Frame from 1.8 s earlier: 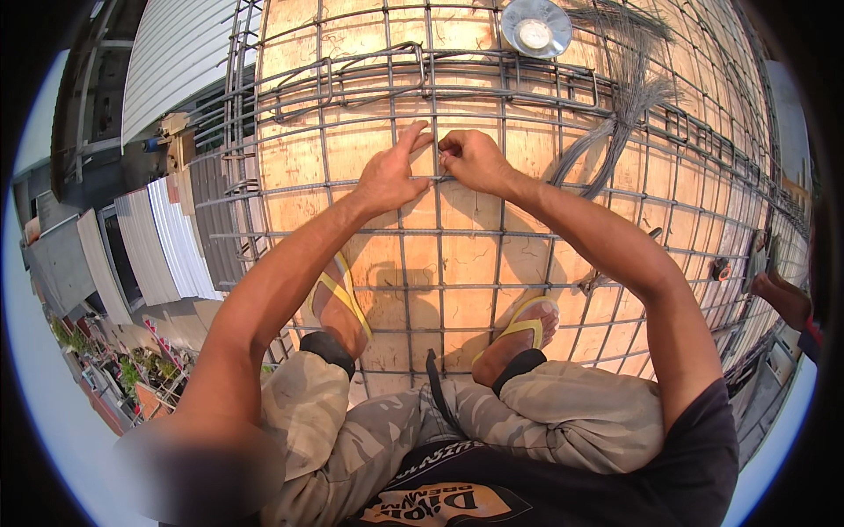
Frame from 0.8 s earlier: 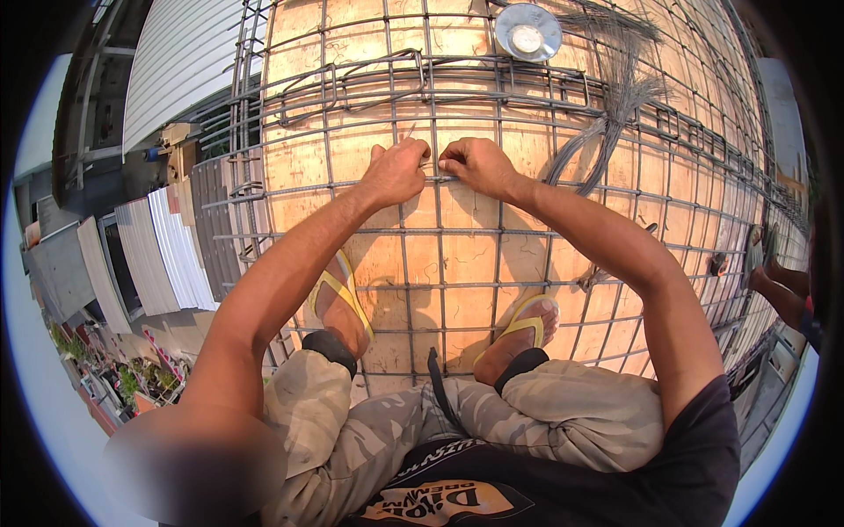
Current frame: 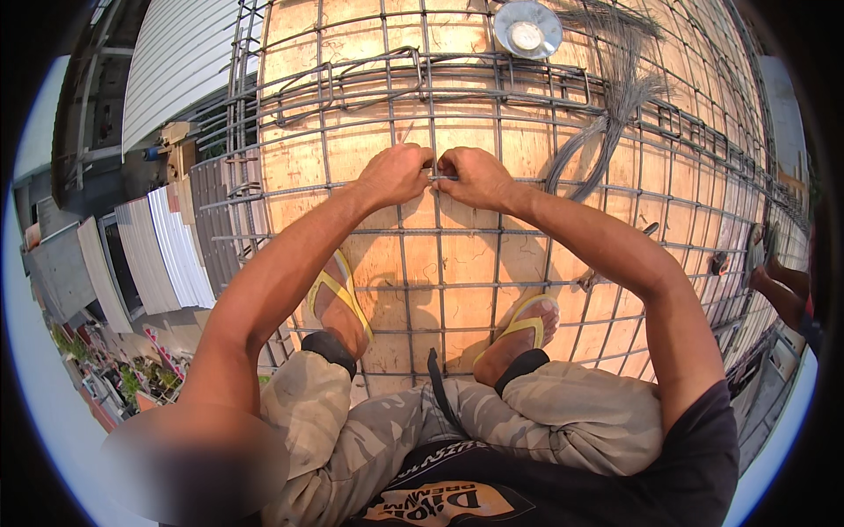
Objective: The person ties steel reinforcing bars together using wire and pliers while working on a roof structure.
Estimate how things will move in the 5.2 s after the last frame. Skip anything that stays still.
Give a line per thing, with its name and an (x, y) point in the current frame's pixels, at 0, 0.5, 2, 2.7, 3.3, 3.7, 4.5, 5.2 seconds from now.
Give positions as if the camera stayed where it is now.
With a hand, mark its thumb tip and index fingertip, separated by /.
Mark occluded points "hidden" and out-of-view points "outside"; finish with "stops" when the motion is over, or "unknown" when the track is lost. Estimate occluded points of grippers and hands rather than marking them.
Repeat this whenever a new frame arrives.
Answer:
thin strand of tie wire: (434, 171) (437, 174) (458, 177) (455, 192) (452, 190) (462, 159) (497, 222) (479, 204)
left hand: (420, 173)/(423, 166) (423, 176)/(424, 172) (442, 166)/(444, 149) (449, 194)/(460, 151) (446, 187)/(448, 150) (444, 179)/(441, 140) (444, 178)/(461, 155) (436, 181)/(433, 176)
right hand: (440, 185)/(447, 171) (440, 182)/(447, 169) (474, 196)/(484, 197) (457, 191)/(447, 197) (455, 198)/(460, 202) (473, 158)/(486, 160) (642, 249)/(645, 243) (618, 261)/(614, 244)

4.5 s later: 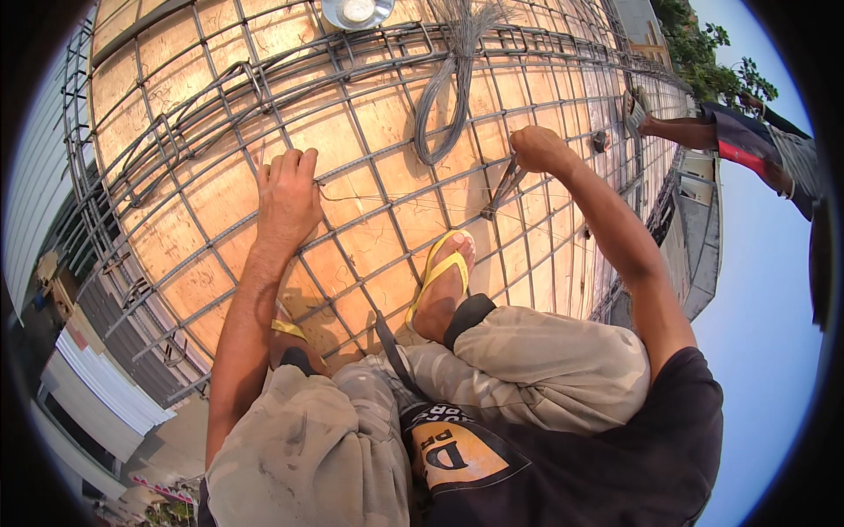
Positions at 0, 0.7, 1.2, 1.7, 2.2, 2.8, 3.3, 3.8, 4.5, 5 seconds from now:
black-handled pliers: (508, 182) (495, 177) (485, 149) (422, 31) (334, 136) (332, 159) (346, 170) (366, 227) (378, 196) (371, 217)
thin strand of tie wire: (376, 199) (350, 191) (348, 185) (342, 195) (337, 188) (335, 194) (339, 199) hidden hidden hidden
left hand: (306, 182)/(314, 153) (300, 189)/(295, 186) (306, 187)/(301, 183) (302, 195)/(296, 190) (304, 189)/(299, 190) (301, 188)/(299, 192) (299, 184)/(296, 186) (342, 214)/(342, 177) (386, 195)/(381, 198) (379, 208)/(376, 202)
right hand: (520, 158)/(520, 152) (503, 178)/(492, 165) (514, 155)/(486, 154) (487, 39)/(435, 20) (388, 112)/(352, 118) (373, 136)/(346, 136) (372, 171)/(388, 149) (362, 164)/(357, 234) (420, 221)/(419, 199) (393, 256)/(403, 256)

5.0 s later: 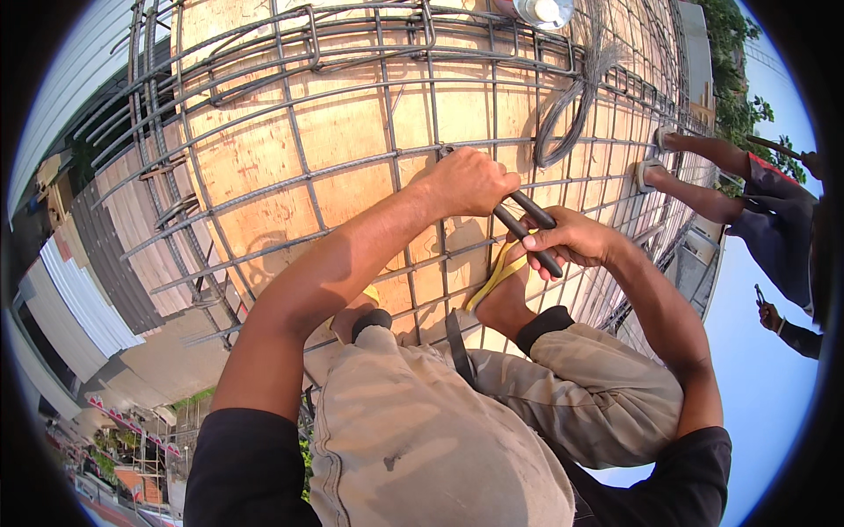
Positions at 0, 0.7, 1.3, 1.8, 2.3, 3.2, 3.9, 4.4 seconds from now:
black-handled pliers: (501, 200) (488, 219) (491, 174) (494, 212) (497, 216) (464, 221) (471, 214) (497, 189)
looped bundle of tie wire: (583, 92) (583, 92) (583, 92) (583, 92) (583, 92) (590, 97) (686, 112) (648, 63)
left hand: (497, 192)/(496, 186) (482, 215)/(492, 206) (499, 184)/(496, 179) (499, 209)/(509, 192) (479, 228)/(516, 201) (457, 245)/(479, 221) (473, 218)/(487, 204) (488, 204)/(498, 176)
right hand: (525, 243)/(517, 244) (497, 238)/(492, 268) (524, 205)/(540, 200) (503, 223)/(504, 252) (502, 233)/(488, 257) (543, 96)/(540, 99) (680, 105)/(670, 97) (538, 222)/(519, 185)

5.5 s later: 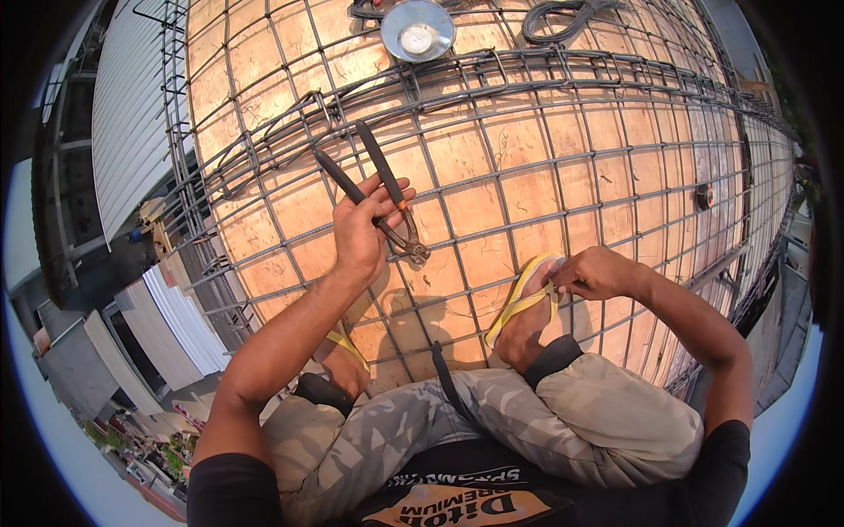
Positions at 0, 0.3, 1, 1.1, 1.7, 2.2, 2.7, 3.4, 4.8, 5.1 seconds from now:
black-handled pliers: (380, 208) (416, 242) (447, 286) stops
thin strand of tie wire: (551, 285) (537, 192) (519, 204) (507, 196) (471, 201) (465, 200) (444, 194) (435, 197) (441, 194) (441, 194)
left hand: (380, 204)/(388, 175) (424, 250)/(428, 226) (483, 175)/(502, 178) (479, 170)/(495, 171) (452, 202)/(444, 194) (438, 208)/(431, 196) (425, 208)/(418, 210) (418, 213)/(407, 207) (431, 193)/(434, 202) (428, 195)/(436, 196)
right hand: (562, 289)/(561, 289) (590, 213)/(585, 209) (538, 221)/(539, 224) (523, 197)/(520, 206) (502, 210)/(505, 205) (498, 197)/(505, 197) (470, 195)/(476, 192) (464, 198)/(466, 191) (452, 197)/(450, 193) (451, 196)/(447, 191)

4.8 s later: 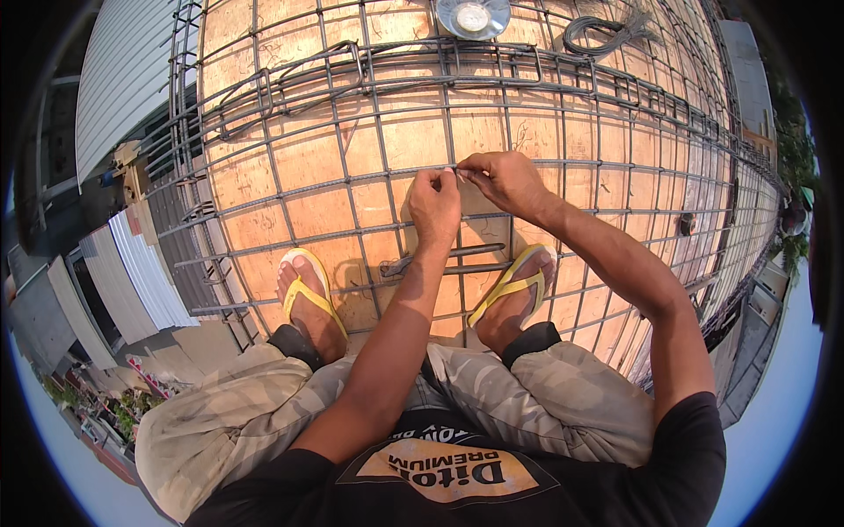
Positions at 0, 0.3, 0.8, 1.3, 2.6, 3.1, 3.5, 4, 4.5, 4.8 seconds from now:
thin strand of tie wire: (456, 170) (456, 170) (455, 165) (450, 157) (458, 162) (475, 161) (468, 152) (472, 155) (464, 154) (460, 150)
left hand: (446, 166)/(446, 176) (441, 168)/(448, 171) (445, 162)/(450, 166) (436, 159)/(448, 161) (448, 158)/(449, 168) (460, 161)/(449, 167) (467, 158)/(450, 169) stops
right hand: (468, 175)/(465, 171) (468, 173)/(465, 168) (464, 171)/(466, 167) (461, 168)/(464, 162) (464, 158)/(466, 162) (487, 143)/(497, 157) (471, 136)/(479, 139) (472, 139)/(480, 132) (469, 148)/(470, 133) (457, 148)/(460, 145)

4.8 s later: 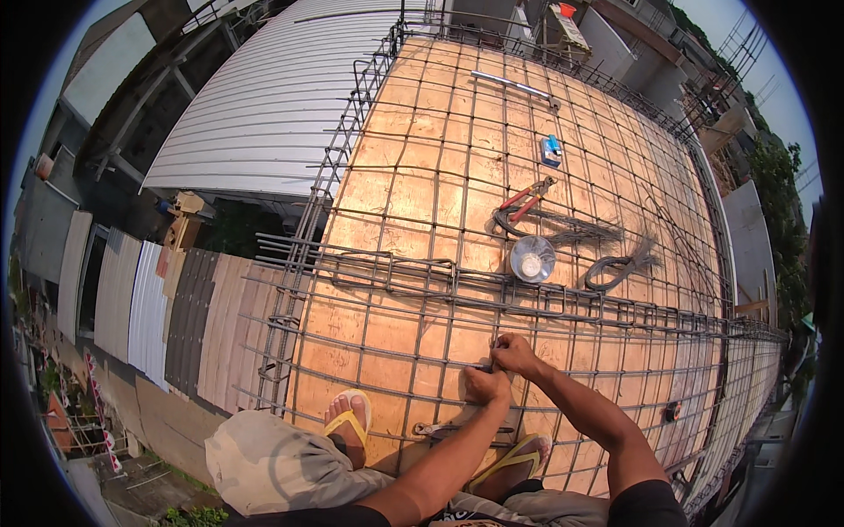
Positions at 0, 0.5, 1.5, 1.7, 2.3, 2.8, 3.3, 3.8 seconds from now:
right hand: (492, 354)/(494, 352) (495, 341)/(502, 333) (488, 355)/(489, 351) (491, 353)/(491, 348) (483, 352)/(485, 347) (493, 346)/(494, 340) stops

